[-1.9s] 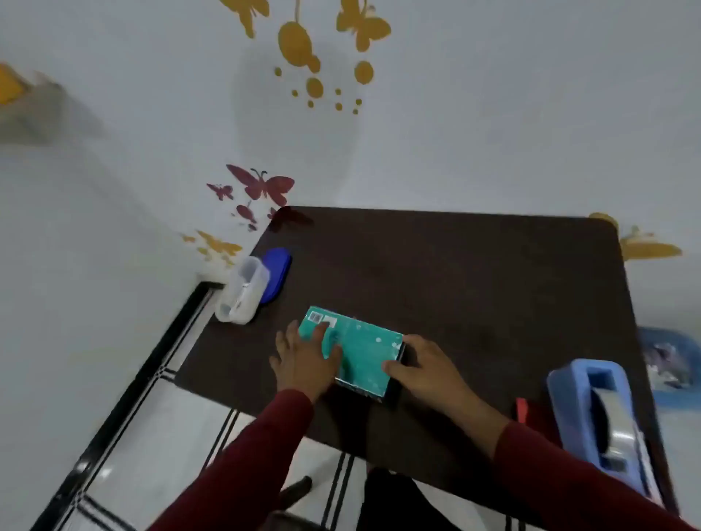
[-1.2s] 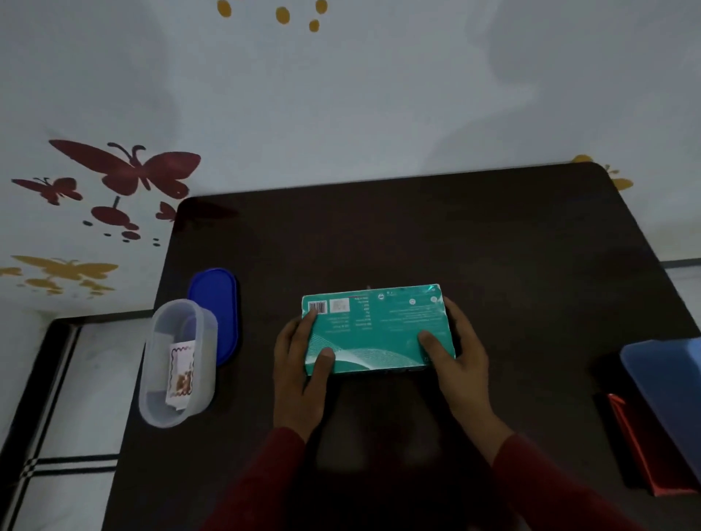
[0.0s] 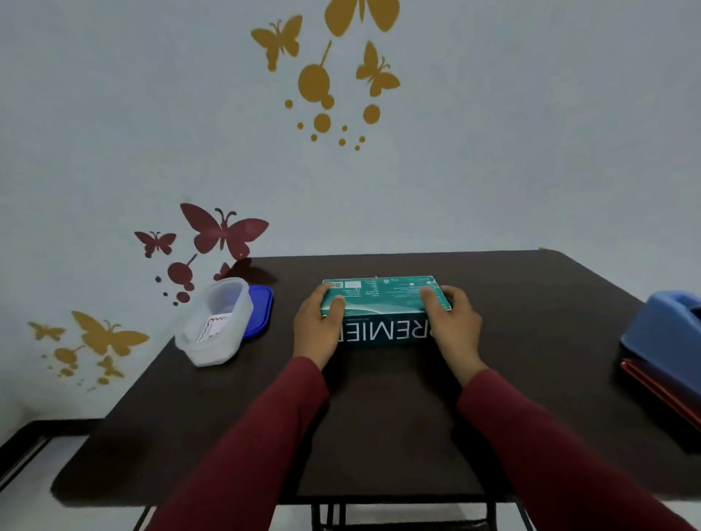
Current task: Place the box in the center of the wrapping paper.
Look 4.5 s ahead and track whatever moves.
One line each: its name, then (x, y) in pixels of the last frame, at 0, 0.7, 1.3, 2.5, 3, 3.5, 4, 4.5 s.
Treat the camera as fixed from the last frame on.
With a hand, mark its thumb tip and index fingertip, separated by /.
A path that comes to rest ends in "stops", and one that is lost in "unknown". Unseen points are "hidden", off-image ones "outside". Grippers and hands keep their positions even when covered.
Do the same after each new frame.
teal Premier tissue box: (383, 309) (366, 304) (366, 304) (366, 304) (368, 321) (208, 375) (206, 388) (237, 369)
clear plastic container: (214, 322) (214, 322) (218, 322) (232, 283) stops
left hand: (340, 297)/(332, 284) (333, 288)/(328, 272) (202, 290)/(199, 303) (252, 242)/(260, 243) (364, 283)/(356, 286) (201, 325)/(185, 346) (252, 310)/(241, 310) (530, 339)/(525, 337)
right hand: (429, 289)/(435, 290) (389, 283)/(391, 266) (248, 307)/(256, 306) (271, 250)/(268, 264) (379, 312)/(402, 318) (249, 346)/(258, 328) (273, 326)/(294, 310) (560, 326)/(565, 298)

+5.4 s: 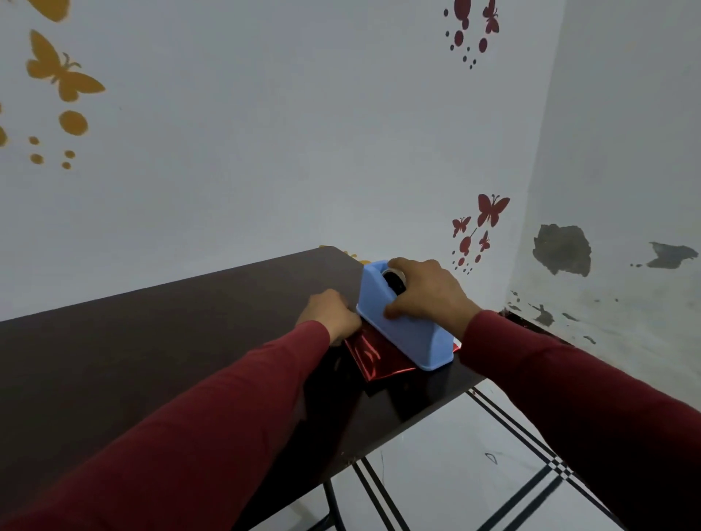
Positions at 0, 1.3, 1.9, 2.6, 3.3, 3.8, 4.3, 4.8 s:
red and silver foil wrapping paper: (381, 353) (2, 318) (21, 302) (94, 377) (76, 368) (82, 382) (154, 461) (128, 451)
blue tape dispenser: (403, 320) (225, 333) stops
left hand: (349, 323)/(347, 328) (107, 224)/(111, 218) outside/(14, 229) (72, 371)/(54, 396) (59, 349)/(52, 342) (67, 356)/(74, 376) (103, 372)/(97, 367) (97, 378)/(90, 357)
right hand: (387, 313)/(388, 273) (167, 254)/(146, 178) (144, 255)/(128, 242) (169, 375)/(182, 377) (142, 345)/(131, 285) (163, 360)/(139, 365) (85, 397)/(81, 380) (129, 400)/(143, 372)

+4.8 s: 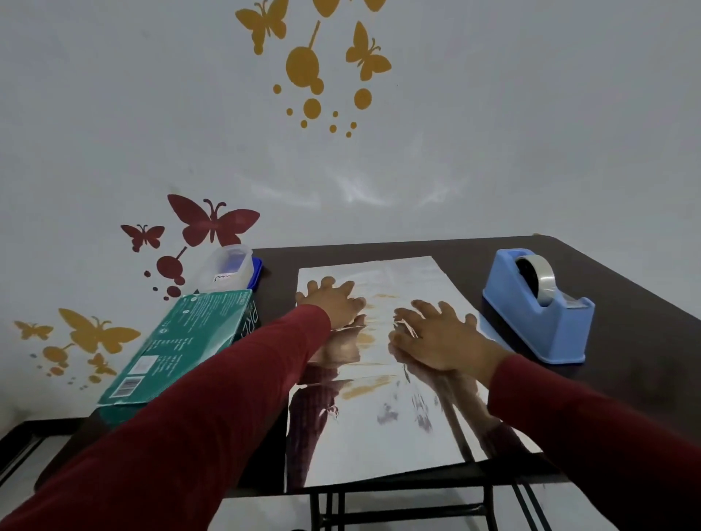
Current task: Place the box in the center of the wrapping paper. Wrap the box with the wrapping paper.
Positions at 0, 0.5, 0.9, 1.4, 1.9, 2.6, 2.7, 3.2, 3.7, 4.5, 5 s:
teal Premier tissue box: (184, 348) (184, 348) (184, 348) (170, 382) (363, 300) (390, 316) (389, 315) (387, 314) (397, 330) stops
left hand: (359, 305)/(350, 288) (356, 304)/(347, 290) (313, 293)/(298, 295) (248, 348)/(202, 304) (321, 331)/(333, 255) (341, 345)/(363, 281) (338, 343)/(362, 280) (338, 341)/(362, 283) (360, 274)/(357, 249) (343, 264)/(348, 262) (345, 224)/(348, 223)
right hand: (395, 330)/(396, 312) (376, 332)/(385, 313) (343, 313)/(351, 300) (273, 298)/(289, 290) (404, 260)/(412, 277) (427, 295)/(444, 316) (427, 295)/(442, 317) (426, 293)/(446, 322) (424, 254)/(428, 262) (407, 269)/(405, 267) (417, 234)/(423, 228)

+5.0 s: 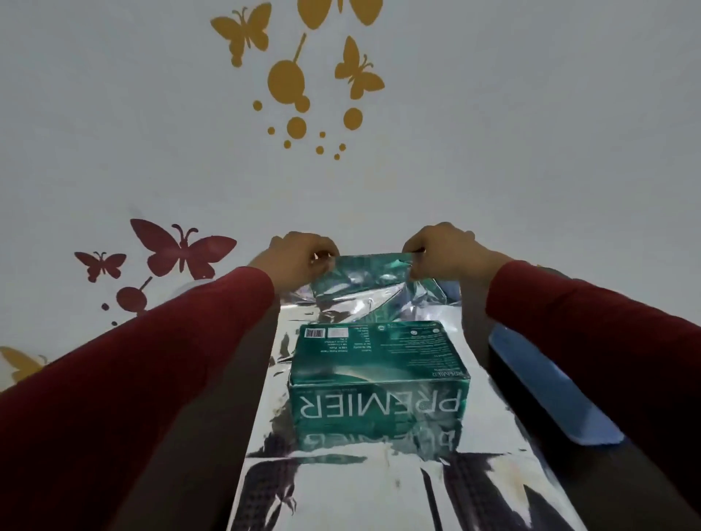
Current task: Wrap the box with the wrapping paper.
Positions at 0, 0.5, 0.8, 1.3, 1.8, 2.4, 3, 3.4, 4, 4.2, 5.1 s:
red and silver foil wrapping paper: (389, 438) (412, 502) (405, 491) (393, 470) (388, 470) (394, 468) (408, 458) (405, 456) (407, 457) (406, 456) (394, 456)
piece of clear tape: hidden hidden hidden hidden hidden hidden hidden hidden hidden (610, 380) (451, 398)
left hand: (331, 260)/(335, 259) (333, 349)/(334, 343) (328, 407)/(327, 393) (300, 415)/(318, 398) (328, 416)/(324, 415) (431, 389)/(430, 376) stops
right hand: (415, 273)/(421, 267) (451, 323)/(441, 328) (453, 376)/(449, 382) (473, 416)/(466, 405) (472, 417)/(458, 397) (491, 436)/(475, 430) (584, 361)/(592, 370) (595, 344)/(591, 346) (602, 389)/(602, 392) (599, 387)/(605, 399) (461, 401)/(481, 356)

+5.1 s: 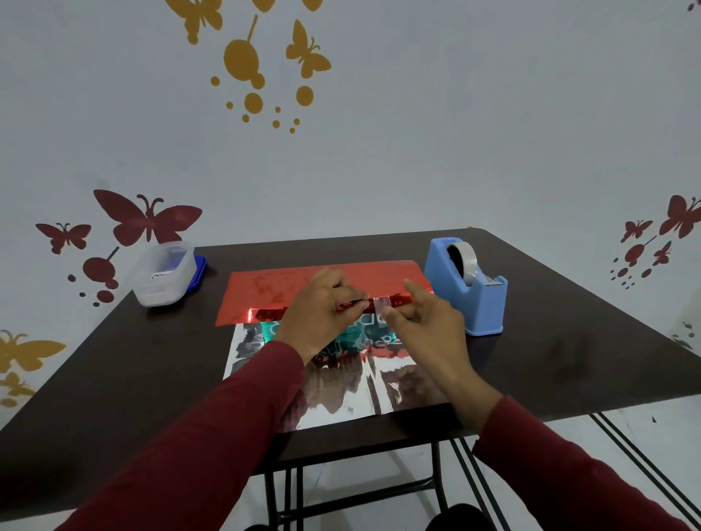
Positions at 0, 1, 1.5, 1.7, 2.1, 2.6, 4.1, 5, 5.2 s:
piece of clear tape: hidden hidden hidden hidden hidden hidden (494, 270) (374, 276) (348, 281)
left hand: (364, 303)/(365, 295) (364, 303)/(363, 296) (365, 302)/(363, 296) (365, 303)/(364, 296) (408, 298)/(412, 278) (451, 286)/(467, 240) (484, 270)/(490, 259) (360, 274)/(364, 263) (336, 275)/(341, 264)
right hand: (387, 305)/(404, 276) (384, 311)/(407, 311) (380, 303)/(410, 320) (393, 313)/(414, 329) (470, 269)/(483, 280) (480, 283)/(483, 284) (502, 276)/(492, 276) (383, 279)/(387, 297) (357, 285)/(362, 304)

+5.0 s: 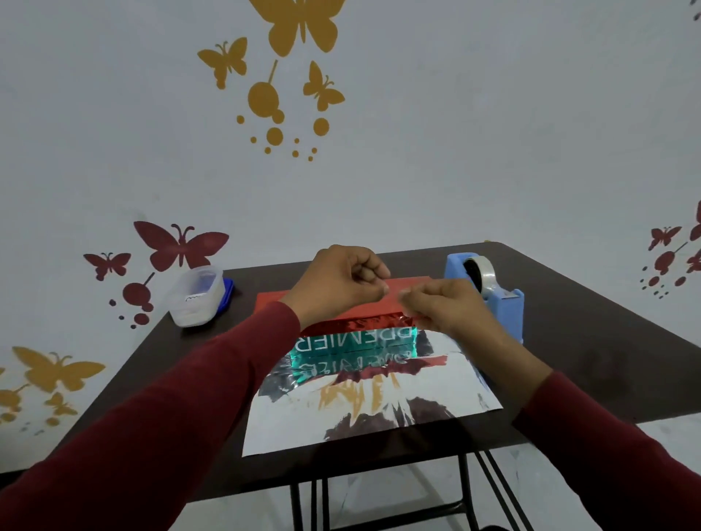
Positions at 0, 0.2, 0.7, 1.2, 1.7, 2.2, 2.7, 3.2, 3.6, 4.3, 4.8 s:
red and silver foil wrapping paper: (361, 361) (361, 361) (361, 357) (361, 356) (359, 355) (358, 355) (360, 355) (356, 305) stops
piece of clear tape: (393, 292) (368, 297) (350, 329) (350, 330) (349, 330) (348, 329) hidden hidden hidden hidden hidden
left hand: (380, 291)/(383, 280) (357, 293)/(361, 282) (333, 320)/(338, 315) (332, 321)/(336, 311) (330, 324)/(335, 314) (330, 324)/(335, 312) (330, 324)/(335, 311) (423, 307)/(430, 284) (472, 298)/(487, 261) (473, 299)/(487, 256) (474, 299)/(490, 264)
right hand: (402, 294)/(406, 312) (377, 301)/(382, 319) (357, 330)/(356, 344) (359, 329)/(360, 351) (354, 329)/(369, 350) (352, 328)/(374, 352) (363, 335)/(378, 352) (490, 274)/(498, 295) (509, 286)/(511, 295) (500, 278)/(498, 281) (510, 303)/(508, 308)

